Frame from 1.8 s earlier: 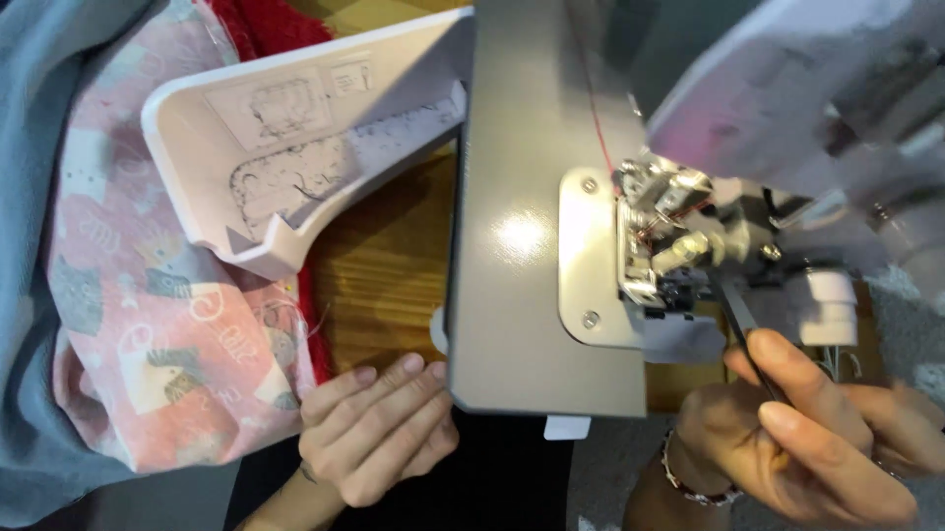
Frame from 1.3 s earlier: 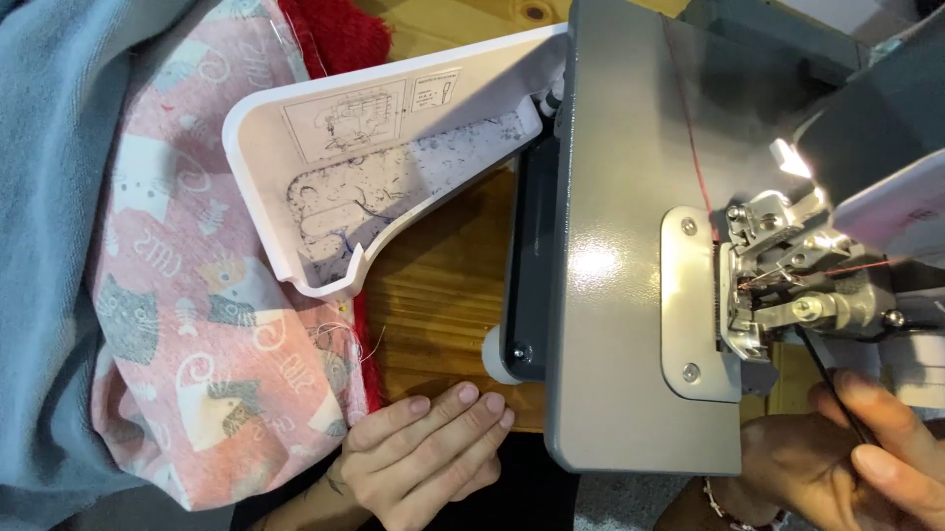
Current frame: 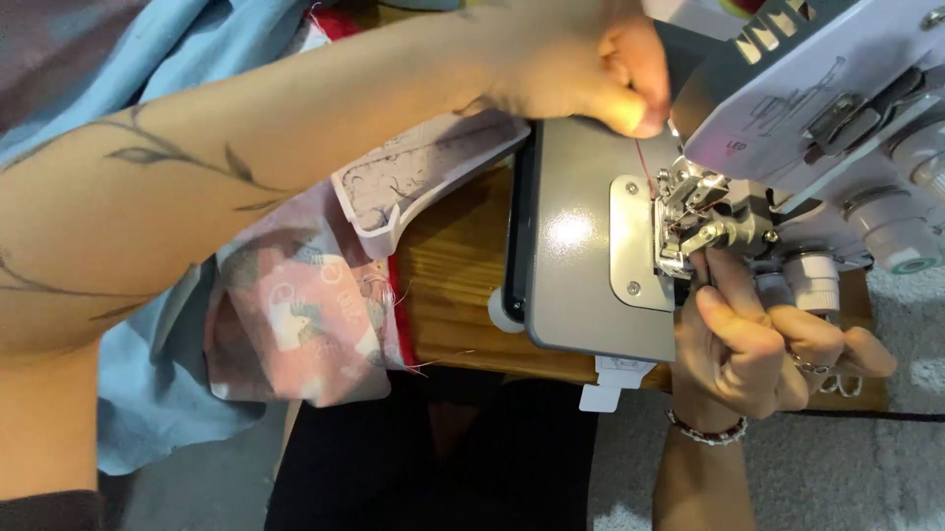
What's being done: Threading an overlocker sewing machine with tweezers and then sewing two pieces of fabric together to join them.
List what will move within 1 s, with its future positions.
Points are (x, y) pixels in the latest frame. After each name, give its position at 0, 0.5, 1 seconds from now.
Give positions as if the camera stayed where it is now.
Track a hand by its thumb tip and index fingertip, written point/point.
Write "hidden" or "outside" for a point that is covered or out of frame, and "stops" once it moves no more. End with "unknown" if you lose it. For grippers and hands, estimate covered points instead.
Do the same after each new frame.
metal tweezers: (701, 271) (700, 268) (734, 307)
left hand: (657, 127)/(646, 134) (681, 168)/(642, 132) (648, 140)/(682, 55)
right hand: (707, 270)/(707, 309) (706, 273)/(702, 308) (760, 323)/(733, 350)

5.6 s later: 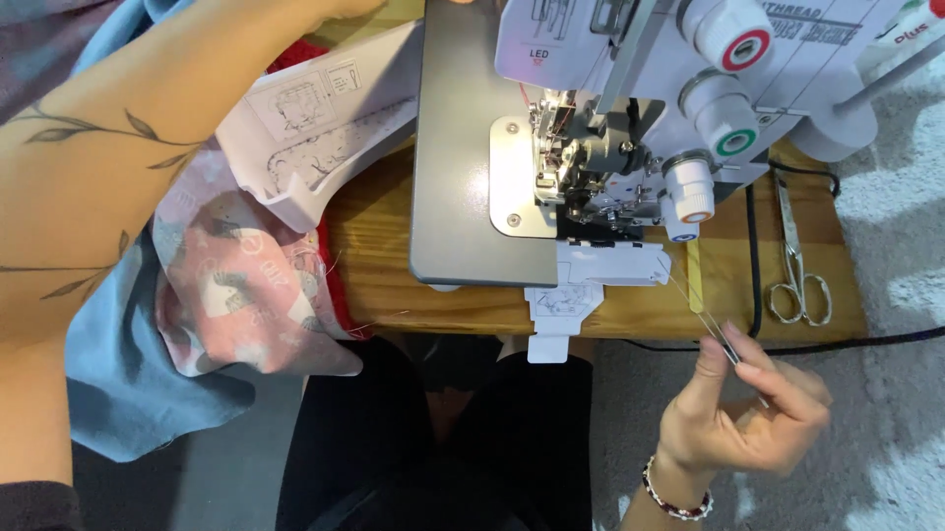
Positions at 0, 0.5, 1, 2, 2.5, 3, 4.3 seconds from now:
metal tweezers: (731, 351) (786, 337) (793, 299) (805, 234) stops
white overlocker side cover: (317, 125) (317, 125) (317, 125) (426, 285) (435, 269) stops
white overlocker front cover: (579, 288) (579, 288) (579, 288) (579, 288) (583, 282) (616, 286) (617, 215)
right hand: (717, 336)/(748, 374) (787, 339)/(811, 382) (861, 269)/(858, 268) (669, 273)/(682, 269) (689, 305)/(691, 306) (636, 266)/(699, 223) (685, 283)/(744, 235)

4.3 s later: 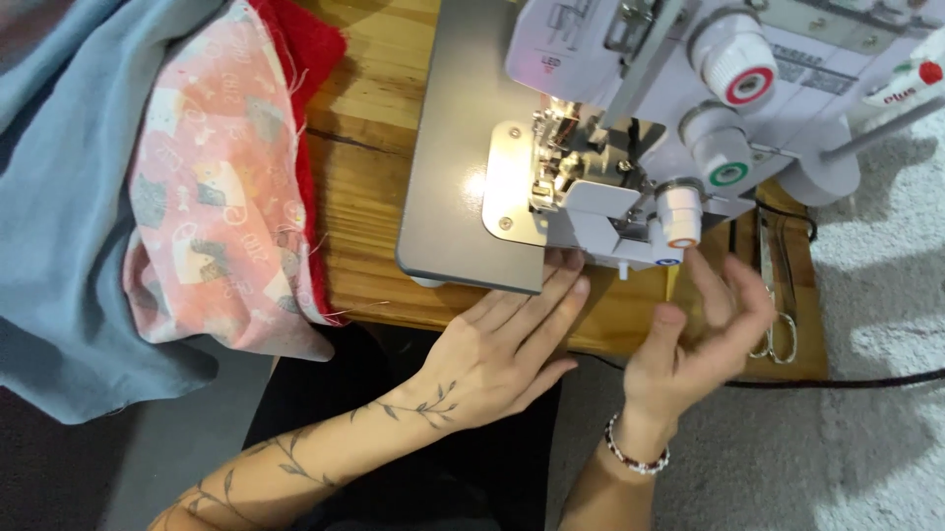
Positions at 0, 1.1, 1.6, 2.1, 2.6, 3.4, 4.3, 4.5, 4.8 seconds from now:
light blue fabric: (71, 221) (71, 221) (64, 97) outside (140, 161) (185, 132) (241, 152) (232, 157) (225, 159)
right hand: (667, 307)/(727, 268) (453, 480)/(456, 466) (460, 389)/(455, 387) (351, 401)/(360, 397) (232, 392)/(269, 379) (550, 292)/(562, 277) (578, 252)/(584, 240) (711, 175)/(674, 219) unknown

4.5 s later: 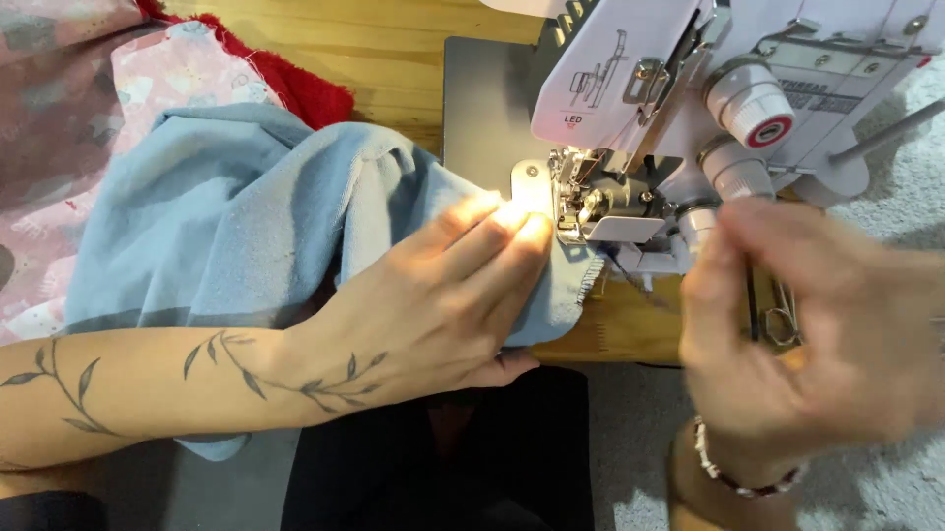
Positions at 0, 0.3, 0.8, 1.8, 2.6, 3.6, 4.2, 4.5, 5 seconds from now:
light blue fabric: (273, 221) (269, 224) (256, 227) (262, 217) (284, 211) (279, 213) (258, 188) (254, 180) (239, 170)
left hand: (549, 359)/(537, 235) (529, 358)/(558, 274) (524, 411)/(569, 274) (495, 373)/(587, 271) (526, 407)/(556, 269) (498, 406)/(567, 273) (481, 387)/(546, 238) (481, 377)/(546, 222) (467, 367)/(542, 186)

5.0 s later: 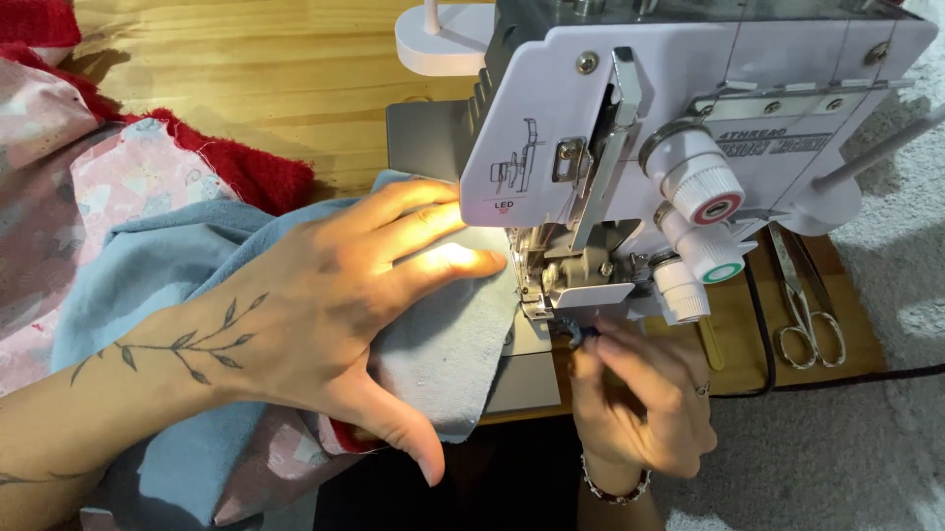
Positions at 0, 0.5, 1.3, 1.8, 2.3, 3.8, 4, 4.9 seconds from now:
silver scissors: (799, 305) (799, 305) (799, 305) (799, 305) (799, 305) (355, 402) (402, 491) (791, 369)
light blue fabric: (199, 265) (187, 264) (234, 397) hidden hidden hidden hidden hidden
small blue fabric scrap: (576, 333) (574, 346) (614, 364) (767, 478) hidden hidden hidden hidden
left hand: (431, 485)/(492, 264) (461, 406)/(483, 232) (430, 295)/(445, 175) unknown
right hand: (590, 338)/(610, 344) (585, 365)/(605, 361) (645, 366)/(657, 369) (785, 493)/(761, 477) (841, 373)/(850, 376) (347, 469)/(371, 458) outside (767, 338)/(794, 325)

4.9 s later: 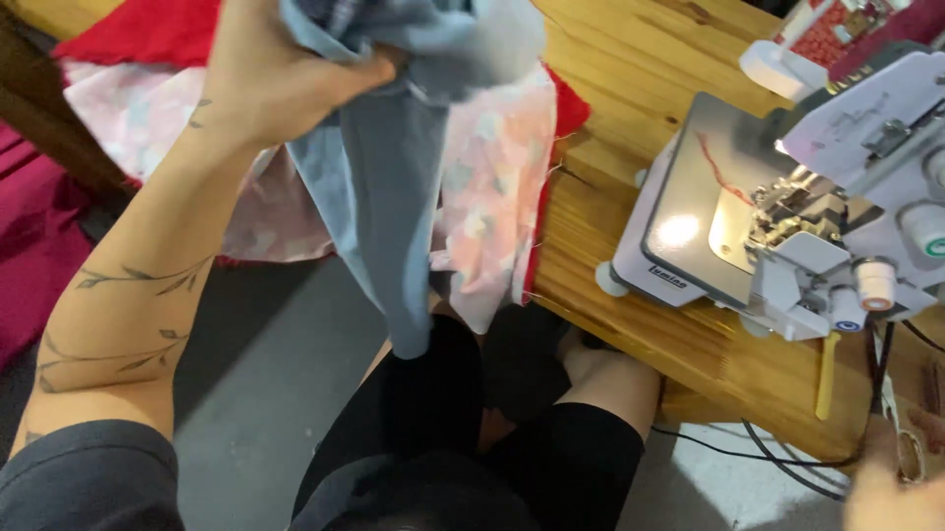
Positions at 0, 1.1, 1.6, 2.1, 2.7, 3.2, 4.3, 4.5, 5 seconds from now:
light blue fabric: (387, 155) (142, 377) outside outside hidden hidden hidden hidden hidden
pink patterned fabric with red fleece backing: (281, 184) (281, 184) (281, 184) (281, 184) (349, 136) (418, 104) (549, 120) (621, 95) (616, 105)
left hand: (381, 49)/(366, 6) (200, 380)/(139, 347) outside (102, 162)/(104, 155) (500, 33)/(501, 17) outside (780, 255)/(766, 227) (803, 252)/(793, 225) (774, 233)/(789, 249)
right hand: (877, 422)/(910, 422) (294, 379)/(302, 310) unknown

